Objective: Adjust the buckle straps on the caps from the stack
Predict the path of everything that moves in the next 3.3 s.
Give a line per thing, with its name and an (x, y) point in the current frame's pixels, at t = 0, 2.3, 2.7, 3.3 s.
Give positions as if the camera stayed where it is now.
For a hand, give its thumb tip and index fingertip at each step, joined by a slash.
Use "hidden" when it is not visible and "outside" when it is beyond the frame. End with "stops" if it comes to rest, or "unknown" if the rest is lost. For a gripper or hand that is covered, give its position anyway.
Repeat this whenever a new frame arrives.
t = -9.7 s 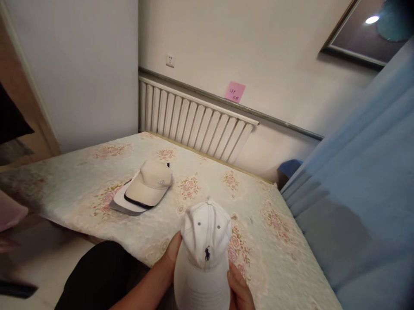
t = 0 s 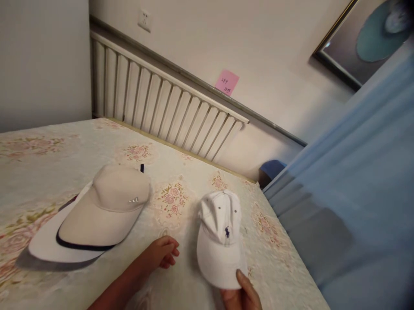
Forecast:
white cap with dark polo logo: (221, 236) (193, 225) (184, 250) (192, 256)
left hand: (179, 244)/(179, 248) (173, 221)/(186, 223) (172, 224)/(183, 220) (176, 231)/(188, 225)
right hand: (237, 265)/(231, 253) (210, 257)/(204, 245) unknown

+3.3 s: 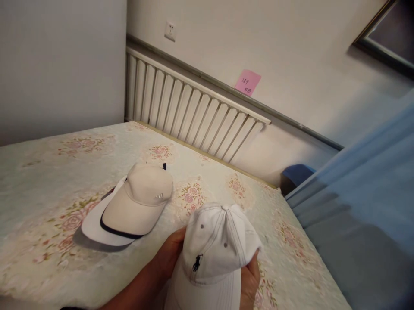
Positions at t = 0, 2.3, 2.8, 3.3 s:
white cap with dark polo logo: (213, 257) hidden hidden (244, 234)

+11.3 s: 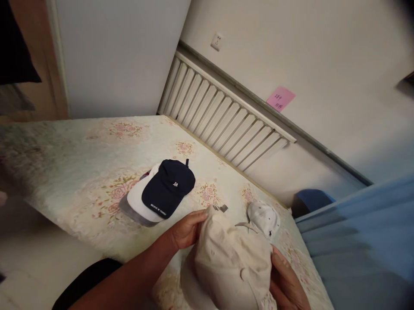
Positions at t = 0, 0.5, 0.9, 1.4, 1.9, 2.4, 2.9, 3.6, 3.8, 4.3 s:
beige cap with metal buckle: (230, 265) (245, 278) (276, 290) outside outside outside outside outside outside outside
left hand: (208, 214)/(217, 216) (225, 232)/(229, 230) (273, 248)/(266, 244) (292, 272)/(283, 270) (290, 305)/(289, 303) outside outside outside/(282, 308) outside/(279, 309) outside
right hand: (270, 251)/(261, 239) (285, 258)/(274, 244) (308, 264)/(305, 264) (322, 282)/(304, 278) (293, 309)/outside outside outside outside outside outside

